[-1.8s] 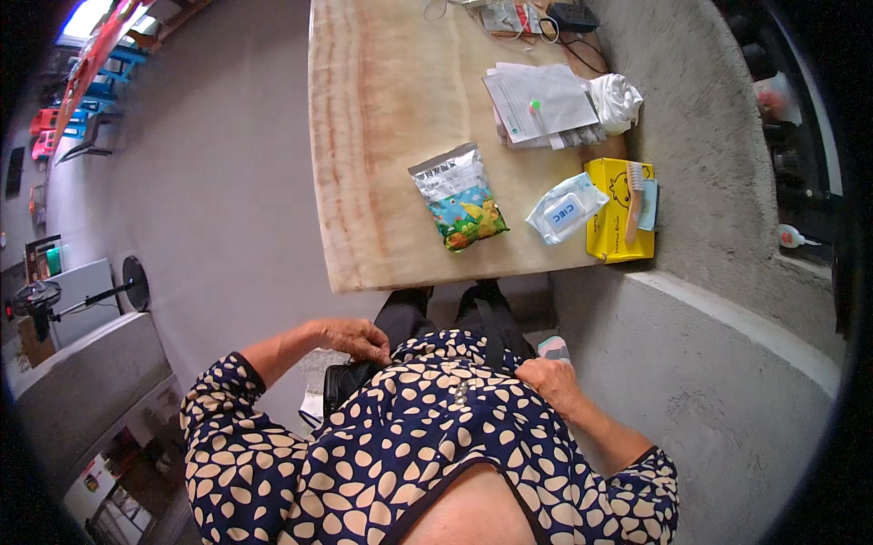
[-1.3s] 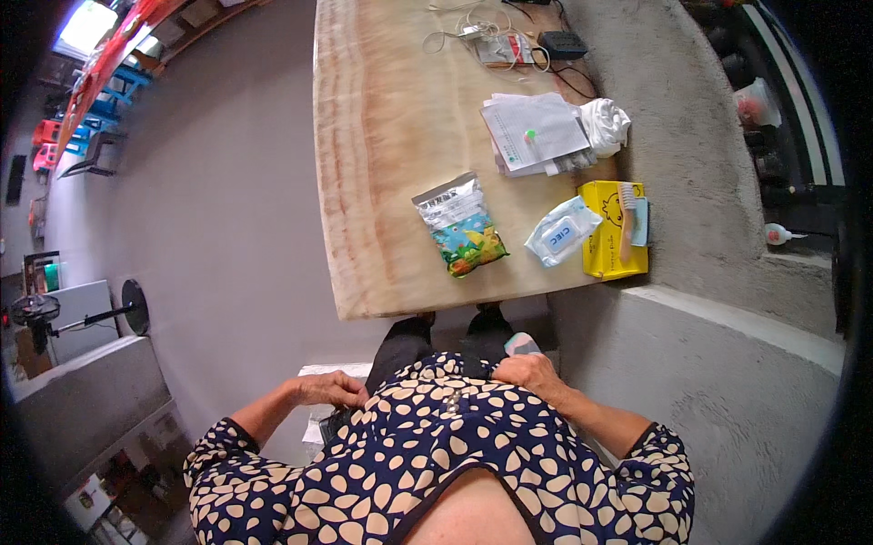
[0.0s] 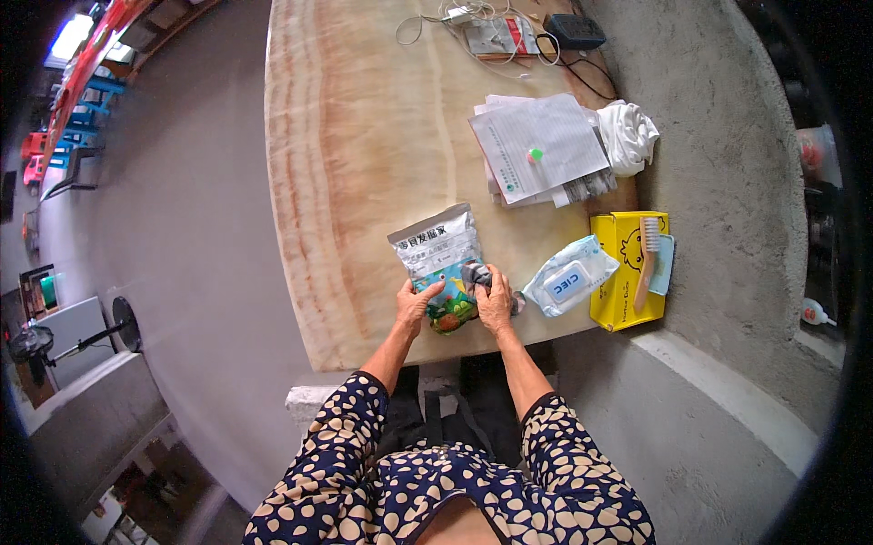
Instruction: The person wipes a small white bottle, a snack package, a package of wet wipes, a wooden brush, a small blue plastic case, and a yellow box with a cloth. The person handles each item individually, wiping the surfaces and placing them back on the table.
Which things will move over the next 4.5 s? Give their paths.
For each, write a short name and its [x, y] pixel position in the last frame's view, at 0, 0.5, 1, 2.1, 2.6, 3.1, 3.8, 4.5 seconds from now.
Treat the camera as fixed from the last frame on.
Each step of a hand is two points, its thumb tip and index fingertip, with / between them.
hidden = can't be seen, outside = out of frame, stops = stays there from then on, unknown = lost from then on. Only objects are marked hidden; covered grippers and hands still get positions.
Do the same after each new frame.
snack package: [439, 266] [434, 288] [456, 344] [509, 409] [504, 390] [503, 370] [504, 376] [499, 419]
gray patterned cloth: [479, 278] [479, 285] [526, 221] [455, 404] [547, 390] [572, 363] [466, 395] [576, 376]
left hand: [443, 282]/[432, 276] [424, 297]/[436, 287] [432, 349]/[454, 311] [365, 343]/[501, 347] [458, 352]/[513, 330] [476, 340]/[505, 315] [422, 331]/[492, 338] [455, 350]/[499, 330]
right hand: [479, 287]/[490, 265] [480, 293]/[492, 275] [533, 240]/[555, 206] [447, 434]/[441, 429] [525, 410]/[547, 395] [547, 388]/[587, 375] [480, 423]/[486, 407] [545, 398]/[578, 351]

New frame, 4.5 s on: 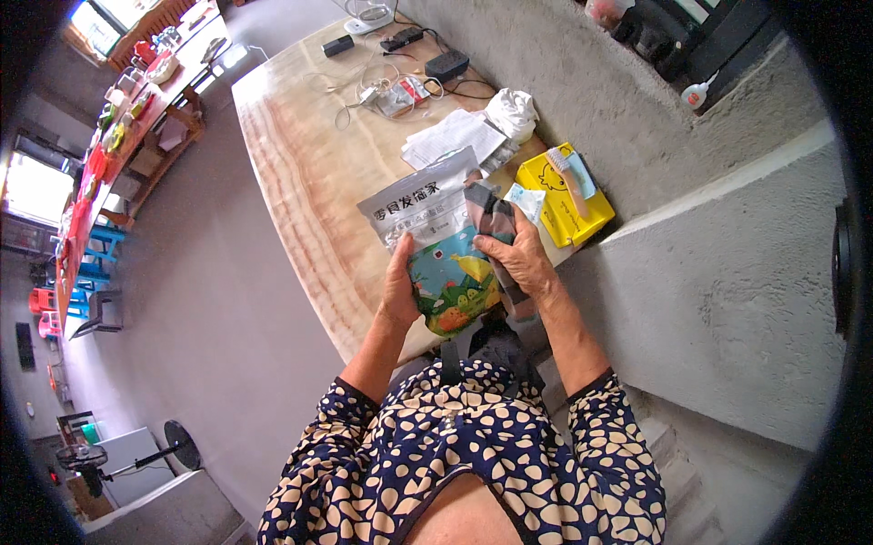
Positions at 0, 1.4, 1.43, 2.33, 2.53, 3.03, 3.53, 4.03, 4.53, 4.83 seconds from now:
snack package: [439, 245] [391, 294] [390, 300] [404, 302] [408, 296] [419, 268] [416, 293] [404, 305] [404, 268] [418, 224]
gray patterned cloth: [491, 222] [382, 243] [376, 261] [375, 244] [407, 235] [375, 312] [419, 353] [446, 273] [493, 265] [510, 233]
left hand: [406, 231]/[435, 225] [440, 238]/[461, 250] [441, 239]/[462, 250] [445, 253]/[468, 258] [433, 250]/[457, 253] [445, 251]/[470, 251] [439, 257]/[465, 253] [421, 252]/[461, 227] [408, 228]/[433, 203] [384, 244]/[413, 221]
right hand: [476, 240]/[486, 211] [408, 277]/[394, 237] [405, 291]/[388, 253] [406, 263]/[387, 233] [434, 267]/[418, 229] [403, 335]/[379, 314] [447, 363]/[427, 350] [465, 286]/[461, 255] [489, 275]/[476, 246] [503, 246]/[494, 216]

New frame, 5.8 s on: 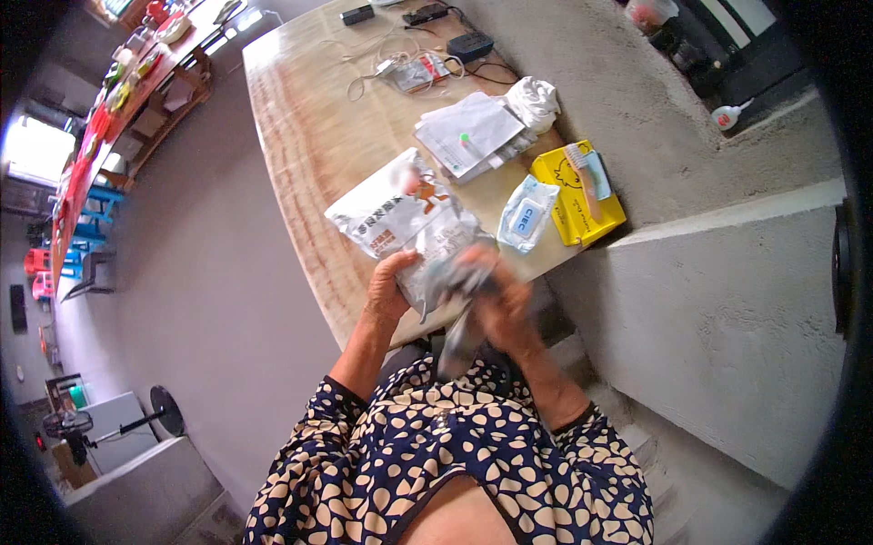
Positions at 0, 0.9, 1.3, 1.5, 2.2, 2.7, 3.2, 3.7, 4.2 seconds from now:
snack package: [406, 228] [436, 262] [452, 274] [441, 270] [433, 249] [443, 232] [430, 220] [463, 217] [496, 194]
gray patterned cloth: [458, 293] [509, 247] [470, 202] [452, 248] [438, 272] [475, 281] [480, 272] [467, 244] [454, 218]
left hand: [411, 254]/[421, 241] [437, 290]/[449, 267] [451, 297]/[457, 273] [451, 299]/[459, 272] [414, 251]/[449, 255] [452, 251]/[456, 243] [437, 234]/[441, 231] [466, 240]/[465, 233] [504, 214]/[500, 206]
right hand: [466, 289]/[465, 260] [510, 214]/[510, 210] [478, 210]/[476, 187] [454, 276]/[443, 247] [461, 299]/[435, 277] [495, 307]/[477, 290] [478, 278]/[472, 262] [508, 306]/[507, 303] [589, 380]/[590, 381]

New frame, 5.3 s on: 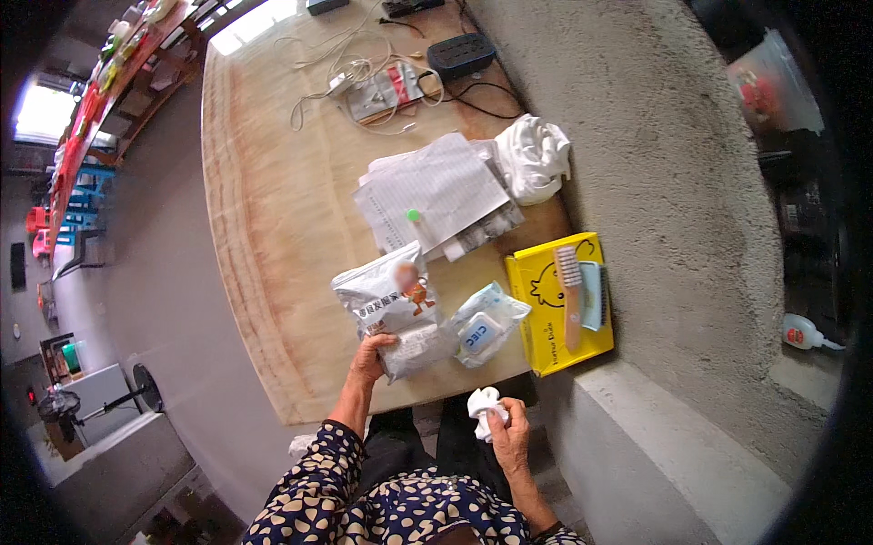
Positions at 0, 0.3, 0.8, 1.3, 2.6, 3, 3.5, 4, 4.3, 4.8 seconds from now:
snack package: [394, 309] [351, 326] [335, 338] [301, 358] [288, 349] [291, 362] [290, 347] [306, 343] [315, 342] [330, 328]
small white cloth: [486, 411] [458, 424] [347, 380] [289, 309] [321, 371] [262, 347] [346, 379] [341, 410] [343, 418] [357, 421]
left hand: [393, 340]/[399, 321] [349, 351]/[352, 335] [334, 371]/[342, 350] [314, 393]/[321, 365] [295, 382]/[306, 356] [265, 366]/[297, 346] [289, 369]/[304, 345] [305, 365]/[317, 354] [315, 356]/[316, 343] [324, 344]/[320, 334]
right hand: [490, 415]/[500, 406] [459, 424]/[468, 416] [347, 394]/[358, 365] [279, 330]/[271, 307] [335, 406]/[308, 392] [285, 364]/[259, 341] [352, 395]/[335, 376] [344, 424]/[327, 412] [358, 429]/[341, 415] [370, 432]/[356, 418]

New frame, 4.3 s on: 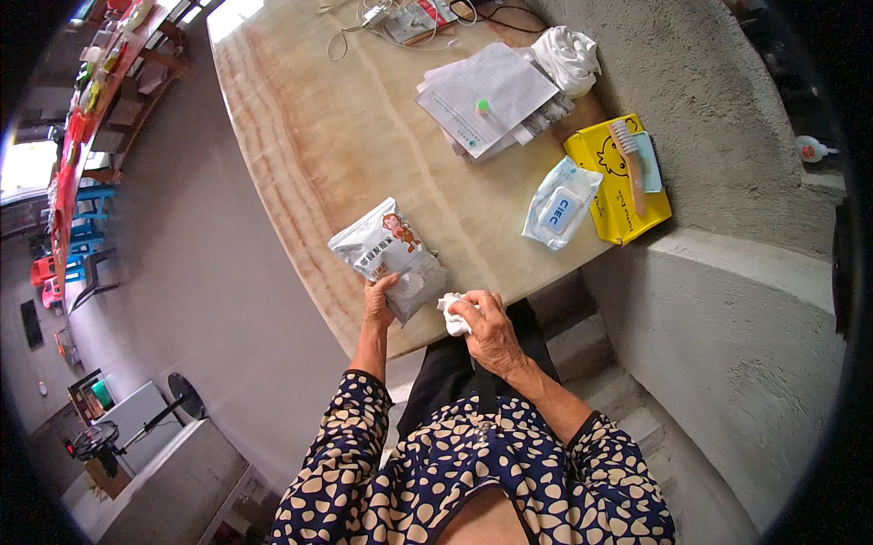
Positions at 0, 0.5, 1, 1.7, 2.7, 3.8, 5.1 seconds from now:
snack package: [390, 259] [400, 246] [434, 200] [417, 198] stops
wet wipes package: [561, 203] [561, 203] [561, 203] [560, 211] [561, 266] [534, 259] [543, 322]
small white cloth: [454, 313] [467, 317] [532, 292] [595, 269] [520, 248] [574, 285] [572, 333]
left hand: [393, 274]/[390, 263] [395, 265]/[388, 257] [430, 221]/[402, 214] [550, 223]/[541, 216] [497, 255]/[521, 234] [462, 222]/[514, 205] [495, 274]/[538, 260]
right hand: [470, 325]/[454, 308] [481, 328]/[468, 312] [542, 307]/[536, 286] [597, 280]/[597, 260] [513, 273]/[506, 248] [581, 297]/[593, 265] [563, 360]/[573, 341]

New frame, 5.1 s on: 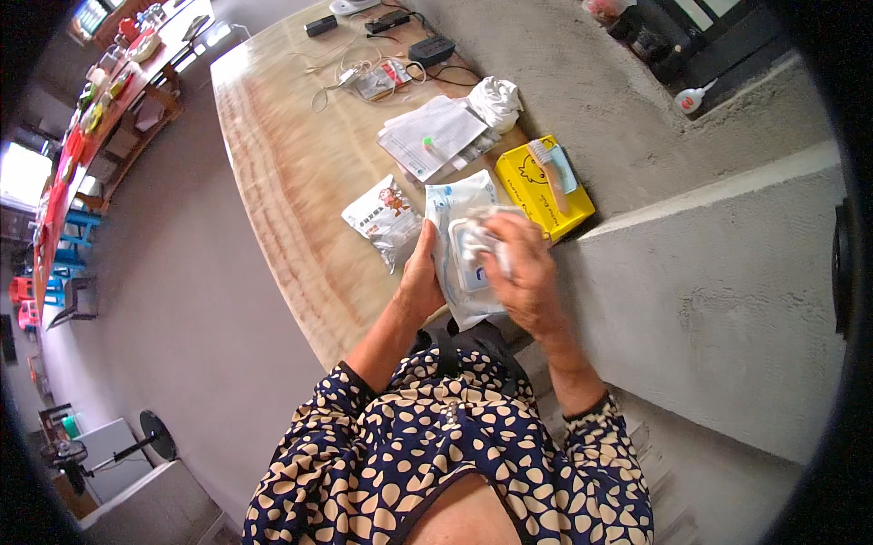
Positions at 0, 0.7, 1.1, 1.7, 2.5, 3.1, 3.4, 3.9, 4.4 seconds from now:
wet wipes package: [465, 249] [462, 257] [459, 243] [436, 227] [453, 239] [406, 226] [404, 271] [399, 251] [402, 240]
small white cloth: [480, 237] [466, 181] [457, 185] [444, 285] [495, 224] [414, 231] [398, 199] [352, 253] [370, 271]
left hand: [428, 223]/[461, 219] [421, 224]/[458, 222] [410, 216]/[449, 209] [418, 222]/[421, 210] [435, 233]/[436, 223] [396, 225]/[432, 224] [400, 222]/[437, 222] [385, 231]/[425, 231] [393, 230]/[432, 228]
right hand: [482, 267]/[479, 237] [439, 220]/[429, 196] [433, 240]/[422, 214] [446, 302]/[435, 284] [486, 229]/[488, 204] [380, 279]/[362, 255] [401, 209]/[402, 179] [357, 320]/[340, 303] [384, 295]/[368, 281]

